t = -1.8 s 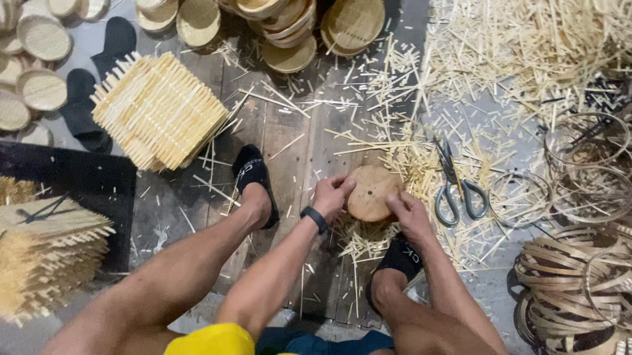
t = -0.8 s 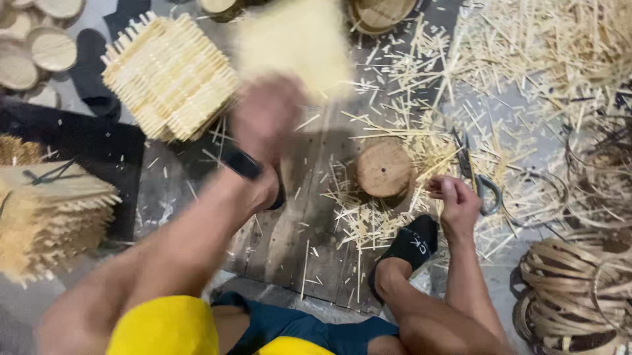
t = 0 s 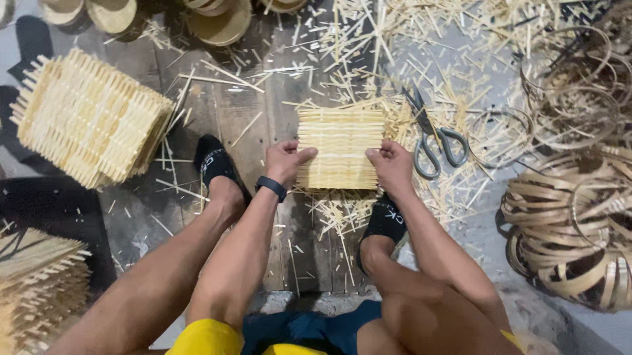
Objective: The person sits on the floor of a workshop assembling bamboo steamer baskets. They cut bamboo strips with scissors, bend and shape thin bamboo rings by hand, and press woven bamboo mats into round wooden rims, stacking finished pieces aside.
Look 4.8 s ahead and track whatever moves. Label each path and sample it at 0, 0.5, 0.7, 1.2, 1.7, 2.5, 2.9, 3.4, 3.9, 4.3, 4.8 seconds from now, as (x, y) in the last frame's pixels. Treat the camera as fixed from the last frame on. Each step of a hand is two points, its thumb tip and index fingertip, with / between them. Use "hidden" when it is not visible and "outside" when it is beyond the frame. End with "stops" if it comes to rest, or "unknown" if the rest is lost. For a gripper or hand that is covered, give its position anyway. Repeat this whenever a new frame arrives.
woven bamboo mat: (340, 148) (324, 161) (319, 164) stops
thin bamboo ring: (500, 138) (500, 138) (500, 138) (580, 72) (370, 229) (349, 156) (329, 156) (327, 164) (330, 154) stops
left hand: (314, 152)/(306, 145) (298, 161)/(286, 150) (291, 167)/(276, 156) (282, 135)/(251, 118) (308, 106)/(330, 181) (288, 113)/(328, 132) (285, 109)/(298, 128) (297, 121)/(290, 136) (299, 146)/(296, 141) (298, 152)/(293, 146) (300, 152)/(296, 146)
right hand: (368, 153)/(372, 147) (460, 151)/(470, 140) (505, 164)/(527, 150) (548, 115)/(552, 109) (344, 188)/(334, 180) (341, 140)/(343, 125) (383, 112)/(371, 145) (359, 128)/(374, 157) (358, 148)/(362, 143) stops

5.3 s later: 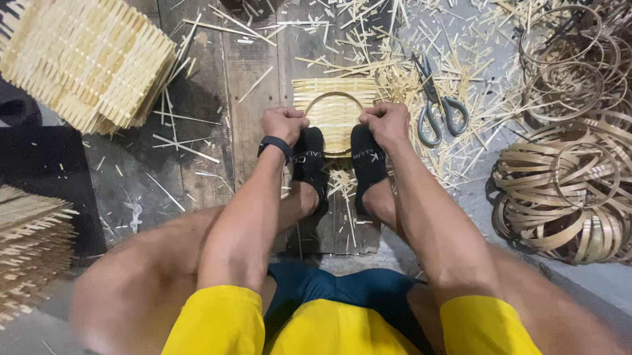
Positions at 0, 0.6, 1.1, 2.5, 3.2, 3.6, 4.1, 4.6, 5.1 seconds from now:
round wooden mold with block base: hidden hidden hidden hidden (326, 120) (346, 113) (349, 119) (355, 117) (356, 121)
woven bamboo mat: (334, 116) (347, 118) (347, 115) (335, 125) (332, 122) (350, 112) (350, 119) stops
large metal scissors: (436, 102) (436, 102) (436, 102) (436, 102) (426, 104) (432, 132) (382, 146) (394, 127) (395, 124)
left hand: (307, 120)/(302, 114) (343, 99)/(343, 88) (339, 97)/(337, 97) (325, 104)/(313, 91) (308, 140)/(308, 125) (334, 132)/(347, 97) (338, 133)/(351, 95) (364, 133)/(342, 98) (357, 139)/(351, 98)
right hand: (364, 117)/(368, 113) (331, 148)/(329, 162) (333, 154)/(329, 167) (385, 58)/(388, 64) (422, 131)/(438, 114) (417, 151)/(429, 153) (376, 152)/(379, 168) (405, 146)/(423, 135) (409, 135)/(422, 128)

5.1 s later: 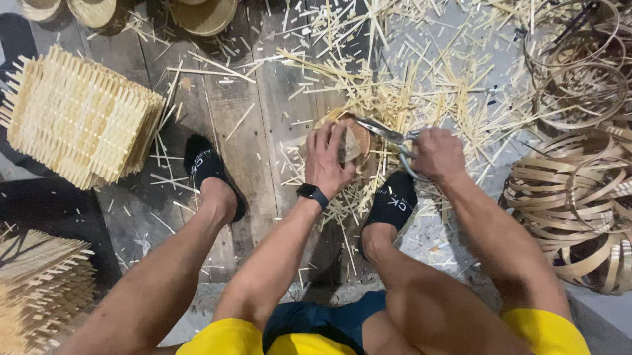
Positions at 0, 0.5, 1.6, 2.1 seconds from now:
left hand: (350, 162)/(338, 122) (354, 161)/(335, 126) (335, 168)/(351, 143) (343, 170)/(335, 129)
right hand: (411, 150)/(425, 141) (414, 145)/(426, 136) (405, 146)/(417, 135) (399, 148)/(412, 137)

